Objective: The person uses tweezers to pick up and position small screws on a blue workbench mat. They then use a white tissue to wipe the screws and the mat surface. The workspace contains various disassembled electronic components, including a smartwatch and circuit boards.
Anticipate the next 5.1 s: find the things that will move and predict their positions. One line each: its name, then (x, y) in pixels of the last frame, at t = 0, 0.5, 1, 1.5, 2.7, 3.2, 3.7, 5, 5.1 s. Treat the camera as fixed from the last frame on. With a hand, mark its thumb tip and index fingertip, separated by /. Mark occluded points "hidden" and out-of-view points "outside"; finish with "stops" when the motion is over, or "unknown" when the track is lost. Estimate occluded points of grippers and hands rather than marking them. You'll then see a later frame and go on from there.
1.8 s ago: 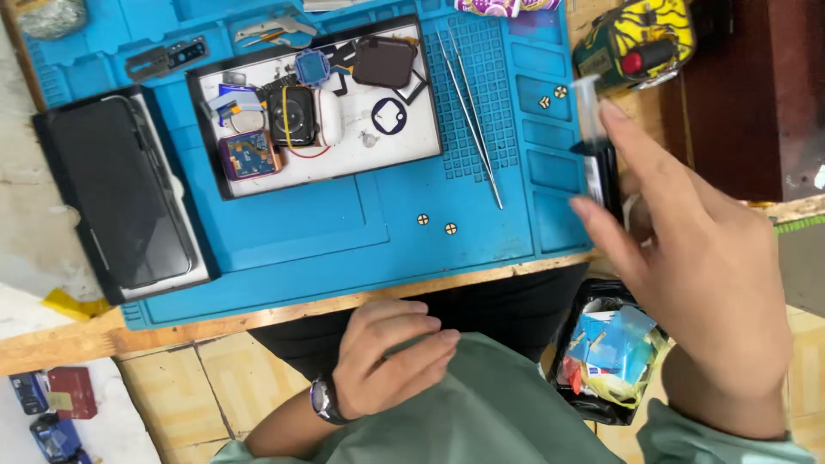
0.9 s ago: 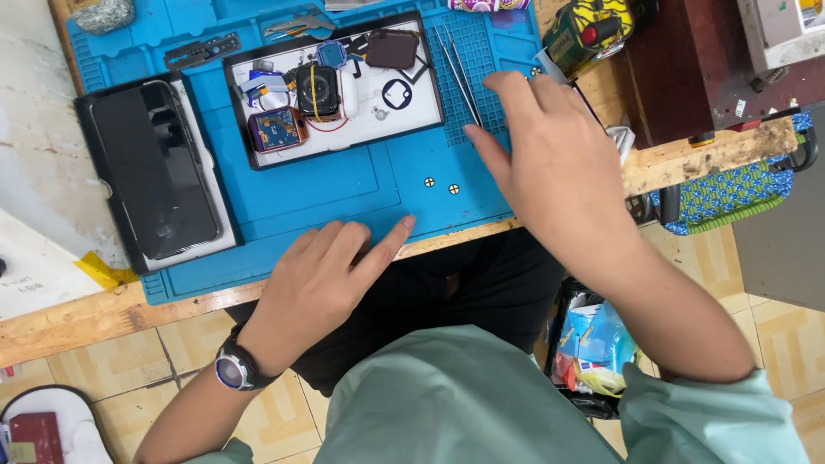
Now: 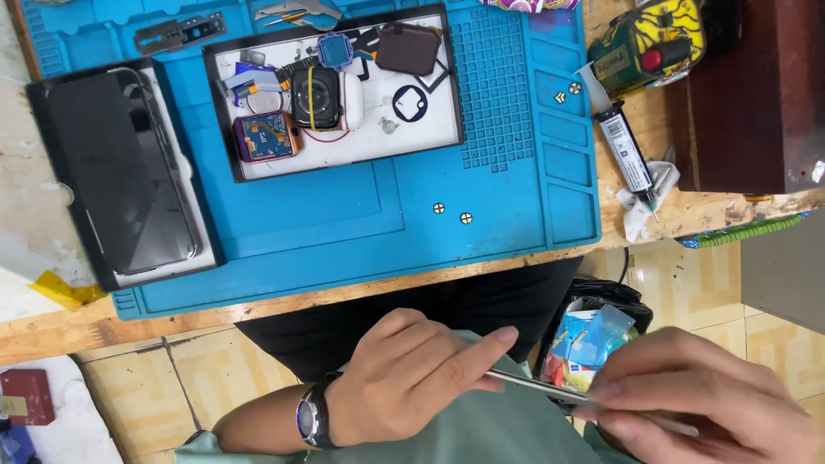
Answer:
metal tweezers: (583, 402) (636, 259) (588, 232) (583, 226) (574, 233) stops
left hand: (501, 374)/(505, 332) (427, 259)/(440, 227) (428, 234)/(452, 209) (434, 233)/(458, 207) (446, 228)/(459, 204) stops
right hand: (600, 419)/(595, 388) (551, 222)/(552, 208) (496, 189)/(484, 187) (500, 203)/(493, 190) (483, 196)/(482, 191) stops

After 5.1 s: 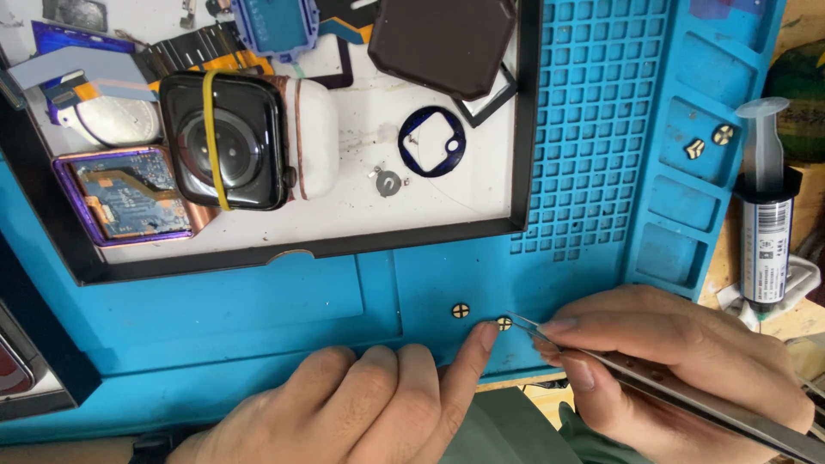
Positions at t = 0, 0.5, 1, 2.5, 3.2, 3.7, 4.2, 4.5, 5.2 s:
left hand: (475, 354)/(498, 333) (469, 355)/(502, 334) (479, 350)/(492, 330) (487, 349)/(473, 333) (501, 350)/(429, 370) (501, 350)/(437, 356) (494, 347)/(450, 346) (499, 350)/(436, 358) (497, 348)/(441, 353)

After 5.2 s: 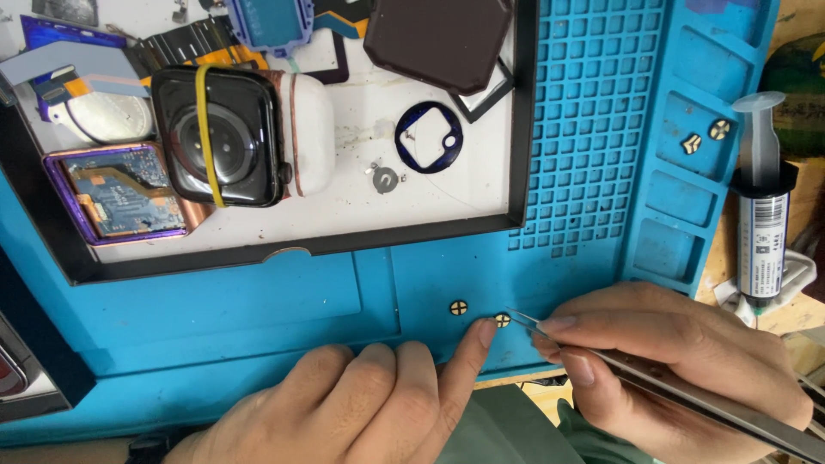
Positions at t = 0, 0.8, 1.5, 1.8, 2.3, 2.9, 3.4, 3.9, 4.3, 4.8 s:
left hand: (496, 344)/(441, 349) (499, 349)/(438, 357) (500, 348)/(433, 358) (503, 345)/(428, 361) (498, 349)/(441, 349) (502, 342)/(431, 359) (492, 342)/(446, 343) (485, 347)/(470, 328) (498, 339)/(430, 355) (493, 342)/(454, 337)
right hand: (561, 353)/(552, 320) (557, 350)/(545, 324) stops

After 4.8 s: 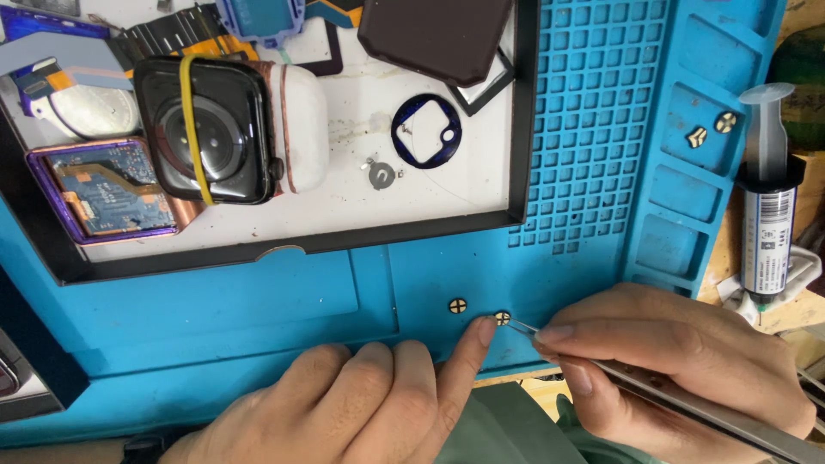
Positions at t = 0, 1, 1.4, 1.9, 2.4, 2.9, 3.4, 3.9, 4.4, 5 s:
metal tweezers: (687, 405) (684, 403) (683, 407) (665, 455) (700, 445) outside (700, 447) (692, 442) stops
left hand: (493, 341)/(453, 337) (503, 342)/(419, 367) (486, 345)/(461, 331) (459, 349)/(494, 325) (429, 382)/(487, 335) (490, 425)/(498, 343) (489, 413)/(497, 335) (487, 414)/(496, 332) (487, 408)/(497, 333) (485, 406)/(496, 329)
right hand: (556, 357)/(547, 328) (555, 357)/(542, 327) (553, 359)/(544, 330) (577, 391)/(583, 366) (570, 392)/(573, 342) (565, 390)/(582, 354) (560, 394)/(560, 351) (553, 382)/(557, 349) stops

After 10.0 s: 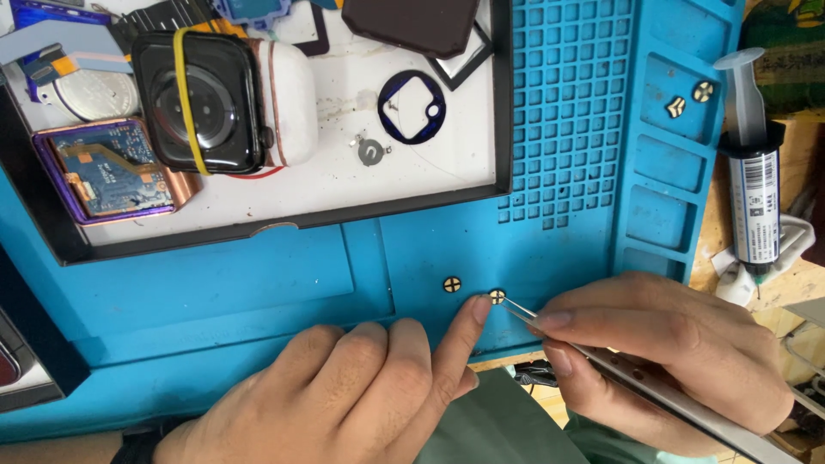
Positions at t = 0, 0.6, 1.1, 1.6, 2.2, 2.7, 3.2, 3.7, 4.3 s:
metal tweezers: (673, 398) (671, 398) (672, 397) (672, 400) (670, 404) (668, 404) (672, 404) (675, 402) (796, 442)
left hand: (481, 381)/(487, 301) (479, 381)/(485, 300) (481, 381)/(483, 299) (479, 381)/(485, 301) (477, 383)/(485, 301) (476, 380)/(484, 302) (479, 384)/(486, 302) (478, 386)/(488, 304) (494, 400)/(490, 328)
right hand: (537, 345)/(542, 315) (539, 351)/(542, 318) (538, 347)/(543, 317) (539, 349)/(541, 316) (536, 352)/(539, 318) (530, 355)/(536, 319) (539, 352)/(545, 320) (539, 352)/(547, 318) (648, 375)/(637, 336)

